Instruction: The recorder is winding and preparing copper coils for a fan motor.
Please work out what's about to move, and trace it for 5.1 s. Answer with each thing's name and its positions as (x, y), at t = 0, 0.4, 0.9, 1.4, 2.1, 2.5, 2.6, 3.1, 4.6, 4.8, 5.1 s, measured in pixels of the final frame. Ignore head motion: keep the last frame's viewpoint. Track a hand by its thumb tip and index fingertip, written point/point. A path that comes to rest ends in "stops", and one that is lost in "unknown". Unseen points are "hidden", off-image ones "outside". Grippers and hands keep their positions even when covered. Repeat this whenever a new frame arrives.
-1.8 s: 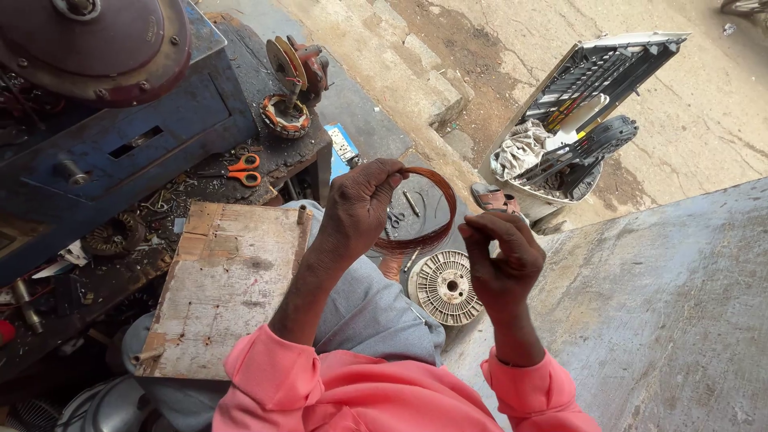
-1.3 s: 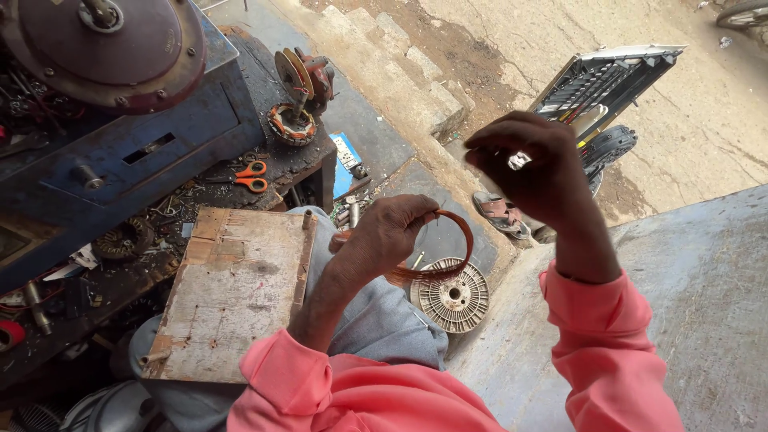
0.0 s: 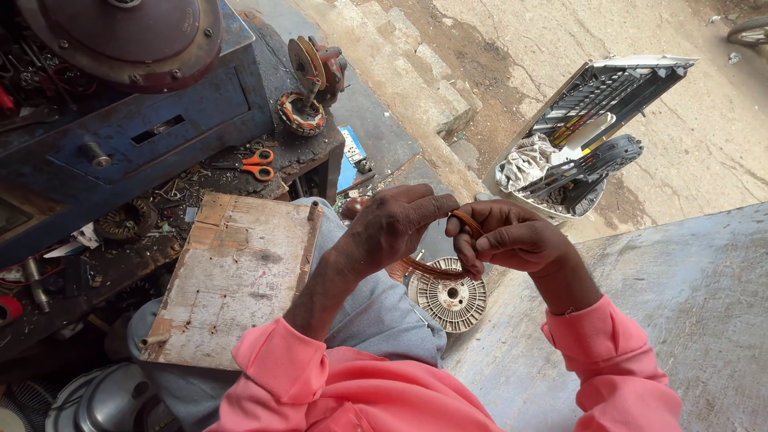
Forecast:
copper wire coil: (430, 240) (429, 237) (447, 237) (480, 231) (498, 221) (520, 219) (535, 214) (545, 230) (429, 198) (509, 125) (646, 5)
left hand: (429, 218)/(456, 203) (429, 219)/(453, 207) (385, 211)/(398, 147) (397, 205)/(400, 192) (432, 236)/(401, 169) (358, 152)/(361, 150) (381, 168)/(358, 136) (415, 153)/(421, 157) unknown
right hand: (484, 242)/(452, 233) (475, 211)/(460, 234) (501, 195)/(492, 220) (574, 191)/(559, 222) (598, 186)/(581, 213) (629, 185)/(615, 217) (637, 178)/(624, 211) (686, 195)/(666, 219) (464, 162)/(451, 169) (558, 82)/(543, 90) outside

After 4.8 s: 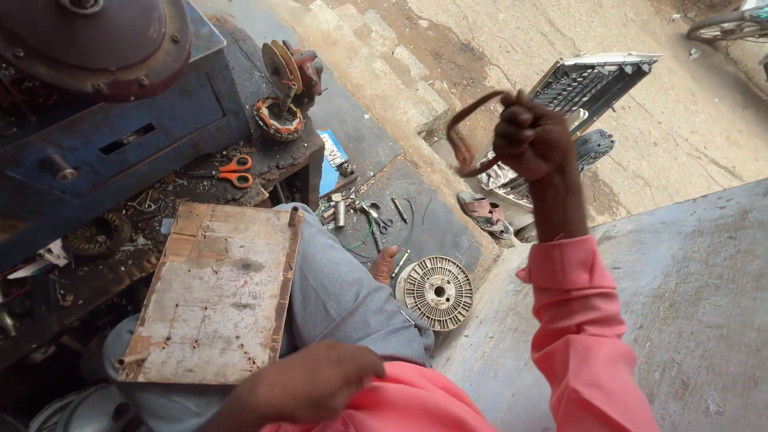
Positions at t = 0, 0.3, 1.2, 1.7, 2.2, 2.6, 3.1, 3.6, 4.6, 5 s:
copper wire coil: (482, 133) (598, 20) (491, 196) (523, 189) (456, 220) (441, 224) (443, 225) (424, 243) (417, 250) (401, 291)
left hand: (362, 386)/(377, 381) (349, 236)/(355, 232) (405, 211)/(384, 175) (310, 185)/(321, 182) (321, 149)/(330, 148) (322, 155)/(317, 147) (412, 286)/(362, 229) (401, 270)/(401, 262) (420, 359)/(405, 276) (415, 277)/(419, 239)
right hand: (525, 91)/(512, 99) outside (617, 132)/(589, 169) (605, 146)/(587, 177) (526, 173)/(511, 196) (498, 180)/(485, 198) (497, 181)/(486, 202) (474, 204)/(456, 225) (459, 233)/(446, 243) (457, 277)/(459, 294)

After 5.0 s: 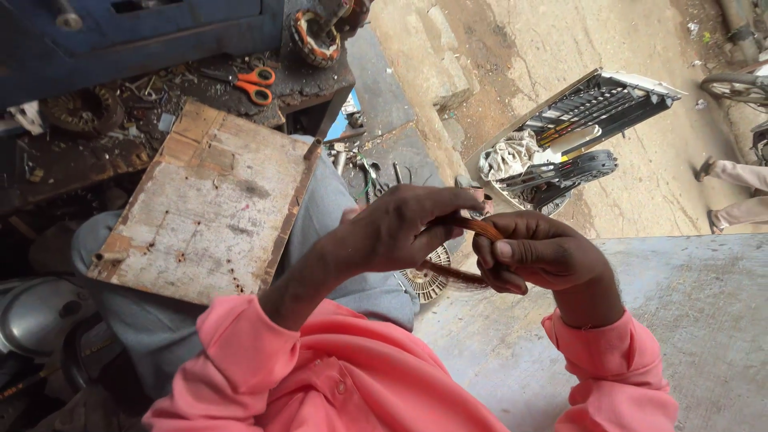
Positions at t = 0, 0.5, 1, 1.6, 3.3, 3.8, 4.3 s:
copper wire coil: (438, 246) (422, 232) (395, 269) (410, 277) (455, 176) hidden hidden
left hand: (458, 236)/(478, 197) (455, 274)/(478, 243) (429, 286)/(449, 271) (422, 260)/(425, 215) (403, 416)/(419, 416) (386, 192)/(409, 168) (509, 160)/(442, 20)
right hand: (504, 247)/(497, 265) (497, 265)/(485, 297) (471, 292)/(459, 321) (476, 259)/(465, 282) (509, 152)/(497, 157) unknown

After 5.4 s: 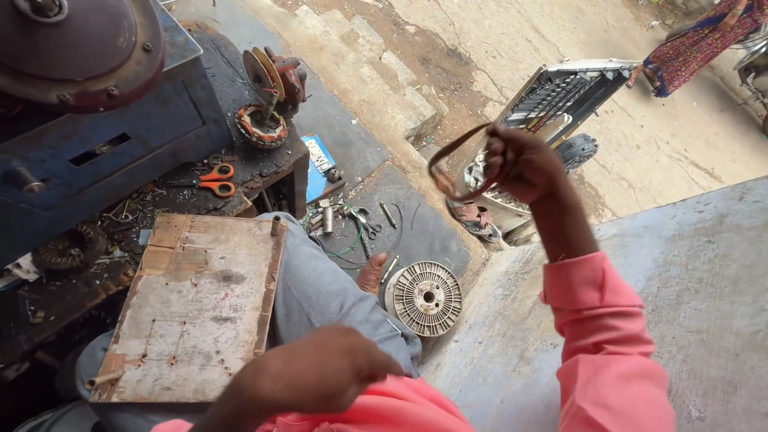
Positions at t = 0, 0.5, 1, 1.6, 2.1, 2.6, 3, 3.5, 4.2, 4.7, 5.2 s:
copper wire coil: (468, 162) (489, 170) (530, 187) (431, 223) (589, 70) (576, 65) (503, 188) (448, 193) hidden hidden (443, 234)
left hand: (362, 379)/(392, 371) (403, 172)/(338, 92) (416, 173)/(397, 145) (412, 327)/(429, 322) (361, 255)/(364, 206) (436, 197)/(362, 104) (371, 139)/(374, 136) (418, 333)/(434, 326) (362, 221)/(364, 211) (435, 196)/(374, 114) (362, 131)/(368, 132)

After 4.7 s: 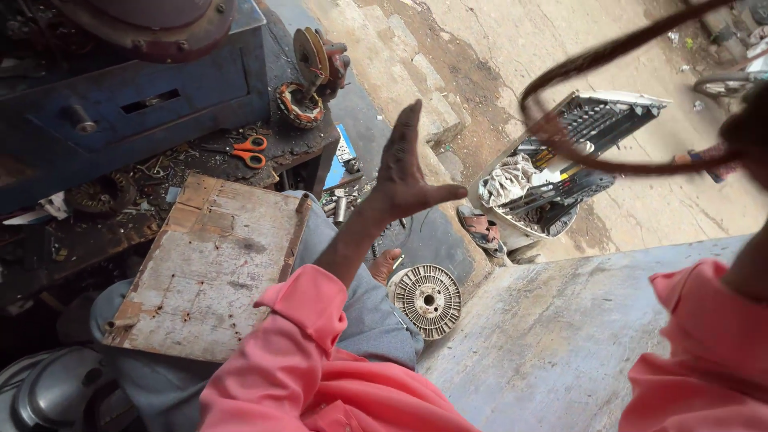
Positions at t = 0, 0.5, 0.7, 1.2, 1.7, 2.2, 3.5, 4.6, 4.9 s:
copper wire coil: hidden (476, 229) (443, 228) (668, 68) (659, 36) (542, 199) hidden (499, 176) (672, 43)
left hand: (462, 193)/(413, 102) (403, 117)/(407, 118) (454, 121)/(470, 130) (388, 232)/(392, 208) (432, 181)/(395, 96) (405, 128)/(412, 127) (421, 219)/(405, 129) (398, 301)/(419, 306) (381, 235)/(393, 211)

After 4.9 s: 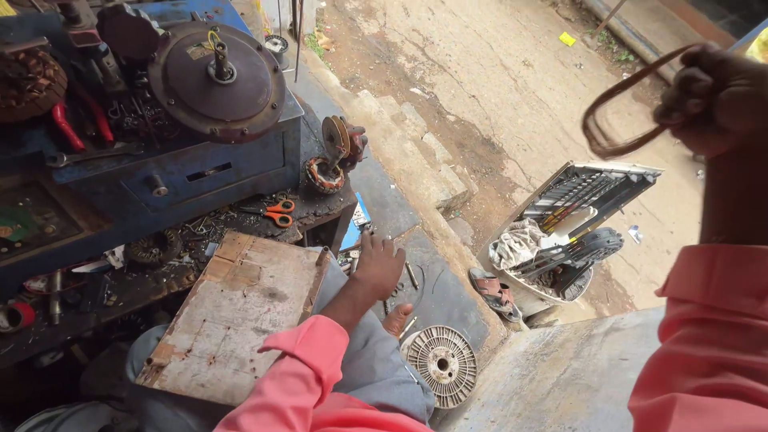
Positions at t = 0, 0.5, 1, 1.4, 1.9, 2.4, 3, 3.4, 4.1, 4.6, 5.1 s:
copper wire coil: (643, 102) (603, 127) (483, 250) (488, 221) (570, 168) (493, 206) (570, 189) (485, 239) (472, 124) hidden hidden
left hand: (395, 277)/(405, 255) (473, 228)/(423, 147) (353, 135)/(364, 135) (361, 392)/(395, 387) (297, 334)/(302, 291) (417, 244)/(397, 199) (464, 274)/(429, 188) (419, 146)/(427, 149) (334, 311)/(344, 314) (360, 255)/(358, 256) (465, 208)/(416, 121)
right hand: (715, 52)/(700, 63) (744, 71)/(705, 86) (572, 206)/(552, 228) (531, 182)/(510, 192) (619, 139)/(607, 150) (562, 179)/(539, 191) (663, 162)/(624, 167) (535, 214)/(517, 223) (499, 76)/(487, 86) unknown

